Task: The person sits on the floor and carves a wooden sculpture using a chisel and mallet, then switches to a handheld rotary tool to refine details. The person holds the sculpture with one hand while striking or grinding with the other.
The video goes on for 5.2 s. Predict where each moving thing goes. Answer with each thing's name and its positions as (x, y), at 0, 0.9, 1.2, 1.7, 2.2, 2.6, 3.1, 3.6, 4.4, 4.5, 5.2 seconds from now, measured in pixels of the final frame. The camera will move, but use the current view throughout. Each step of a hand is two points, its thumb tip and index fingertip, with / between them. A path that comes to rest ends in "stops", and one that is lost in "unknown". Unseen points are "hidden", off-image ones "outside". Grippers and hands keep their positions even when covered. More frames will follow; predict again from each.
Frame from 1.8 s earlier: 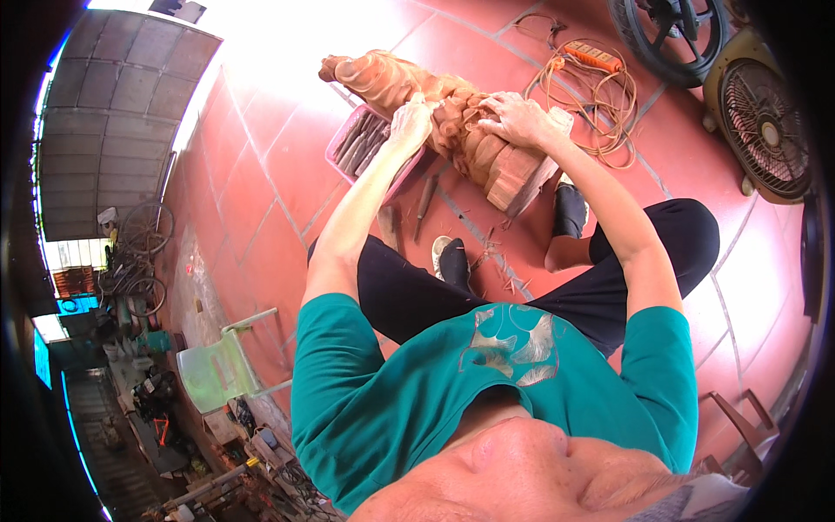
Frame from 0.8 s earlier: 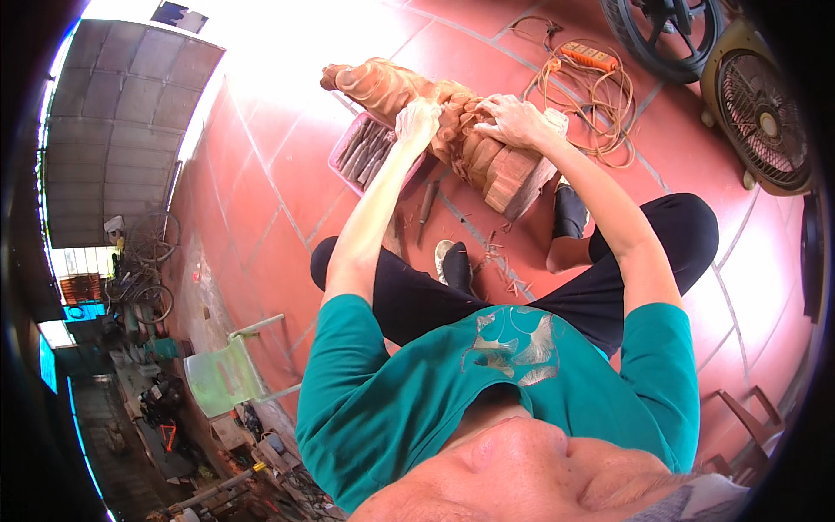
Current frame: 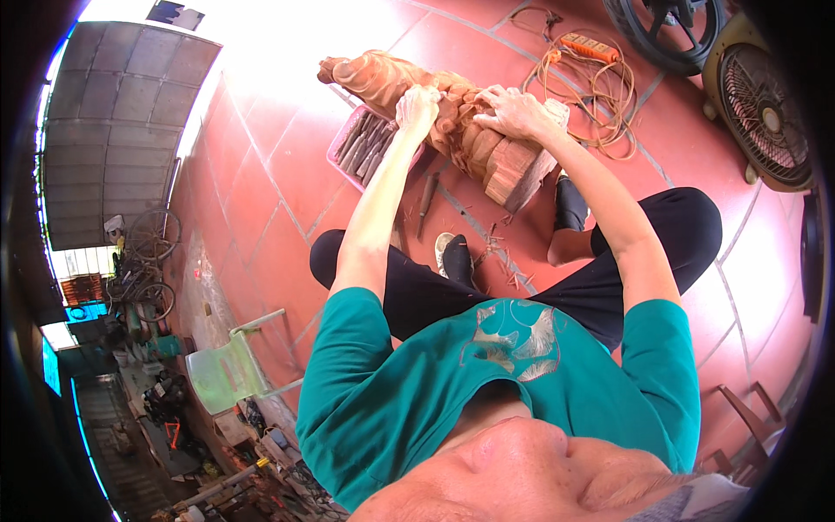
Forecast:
small piece of sandpaper: hidden hidden hidden hidden hidden hidden hidden (439, 112) (426, 96) (438, 101) (418, 102)
left hand: (438, 94)/(437, 97) (437, 102)/(439, 101) (440, 107)/(440, 109) (440, 111)/(440, 111) (446, 108)/(446, 109) (438, 110)/(439, 111) (430, 118)/(437, 113) (426, 118)/(427, 109) (423, 104)/(428, 95) (429, 107)/(435, 98) (411, 108)/(418, 101)
right hand: (477, 120)/(480, 99) (477, 120)/(480, 99) (479, 119)/(482, 100) (479, 120)/(482, 100) (477, 120)/(480, 99) (476, 122)/(479, 100) (478, 119)/(482, 99) (480, 110)/(480, 97) (492, 101)/(485, 97) (492, 100)/(485, 96) (500, 83)/(487, 75)

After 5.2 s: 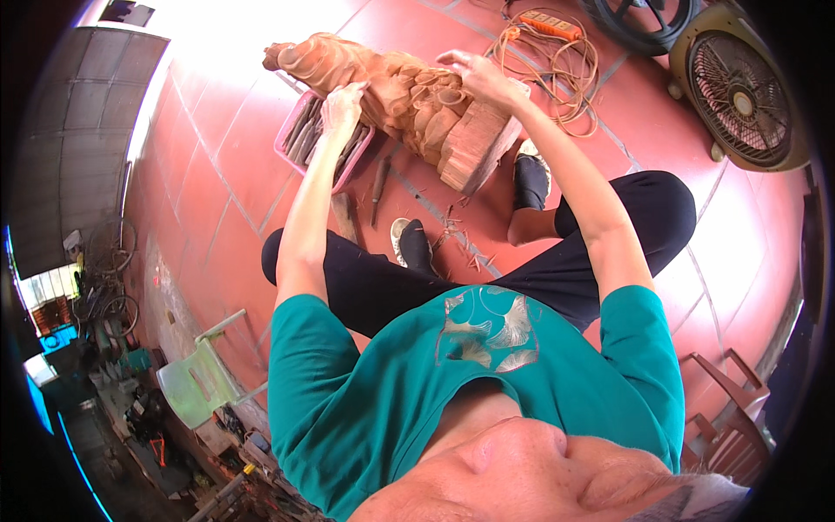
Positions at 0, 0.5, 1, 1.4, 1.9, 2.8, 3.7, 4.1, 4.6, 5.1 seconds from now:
teal rotary tool: hidden hidden hidden hidden hidden (333, 362) (327, 354) (331, 361) (337, 362) (315, 317)
small piece of sandpaper: (367, 85) (359, 85) (365, 78) (356, 74) (286, 96) hidden hidden hidden hidden hidden
left hand: (359, 92)/(366, 84) (353, 96)/(348, 82) (361, 89)/(356, 78) (353, 87)/(349, 75) (284, 113)/(279, 103) (322, 314)/(315, 311) (328, 350)/(330, 354) (332, 351)/(330, 350) (347, 368)/(338, 353) (317, 311)/(322, 308)
right hand: (454, 62)/(441, 54) (536, 45)/(529, 38) (461, 152)/(508, 114) (481, 144)/(516, 114) (501, 119)/(509, 96) (528, 95)/(531, 78) (544, 97)/(548, 79) (601, 92)/(609, 74) (590, 92)/(594, 74) (740, 104)/(734, 74)

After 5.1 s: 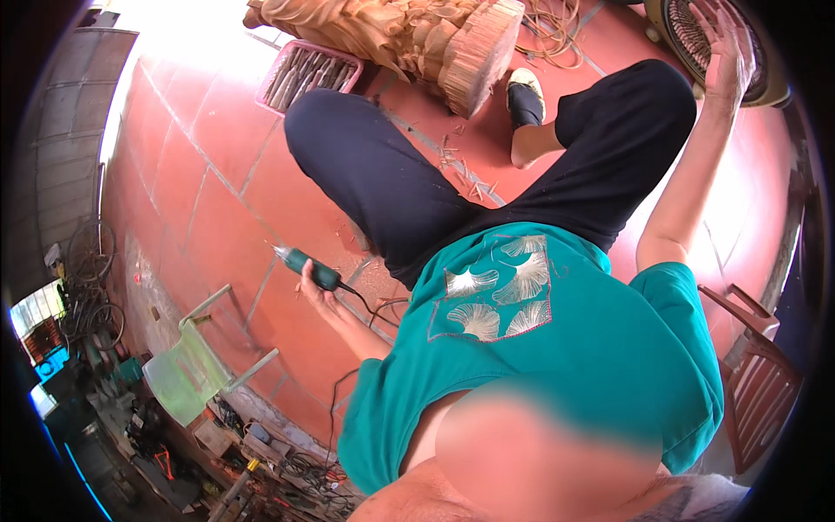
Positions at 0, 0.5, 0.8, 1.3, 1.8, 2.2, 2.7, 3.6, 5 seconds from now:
teal rotary tool: (308, 268) (246, 209) (212, 207) (429, 110) (463, 120) (450, 100) (423, 61) (449, 91) (461, 98)
left hand: (309, 264)/(314, 261) (243, 206)/(249, 201) (209, 199)/(218, 179) (422, 150)/(420, 131) (473, 171)/(446, 130) (448, 162)/(424, 118) (415, 111)/(400, 93) (414, 156)/(384, 127) (426, 174)/(412, 131)

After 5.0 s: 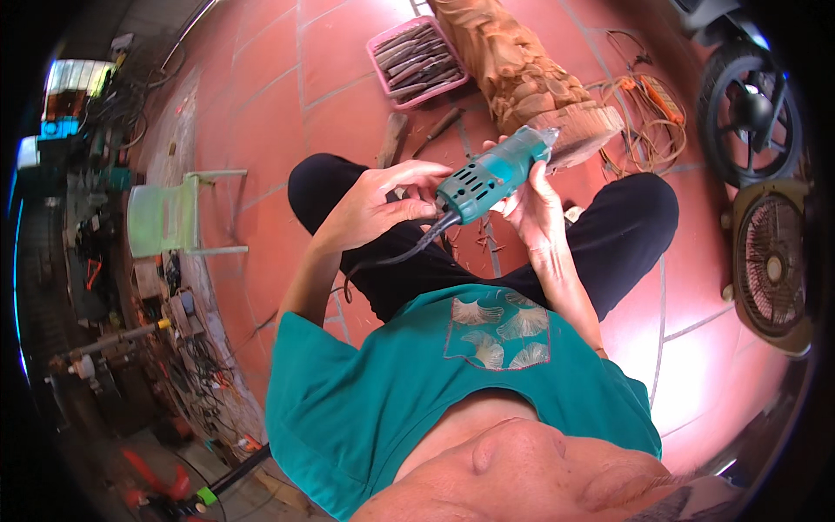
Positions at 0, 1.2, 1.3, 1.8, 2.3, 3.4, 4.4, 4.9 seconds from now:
teal rotary tool: (496, 175) (455, 193) (454, 193) (451, 192) (452, 190) (475, 187) (481, 185) (482, 184)
left hand: (433, 211)/(446, 172) (393, 239)/(399, 202) (393, 240)/(399, 204) (392, 235)/(396, 204) (374, 225)/(388, 195) (451, 224)/(454, 170) (462, 219)/(461, 170) (461, 217)/(465, 165)
right hand: (542, 160)/(500, 137) (472, 192)/(446, 172) (472, 194)/(445, 173) (473, 191)/(446, 173) (463, 196)/(450, 166) (485, 183)/(462, 177) (487, 186)/(469, 177) (487, 184)/(472, 175)

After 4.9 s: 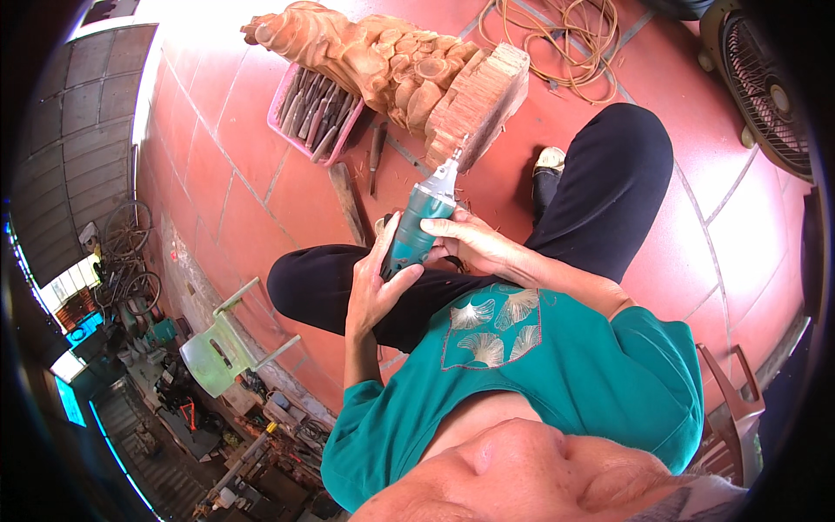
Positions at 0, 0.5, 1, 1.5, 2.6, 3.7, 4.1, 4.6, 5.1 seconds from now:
right hand: (424, 222)/(413, 210) (421, 221)/(407, 212) (418, 216)/(402, 208) (411, 209)/(394, 206) (418, 213)/(402, 208) (420, 217)/(407, 210) (421, 217)/(407, 211) (424, 218)/(410, 212) (419, 213)/(405, 206)

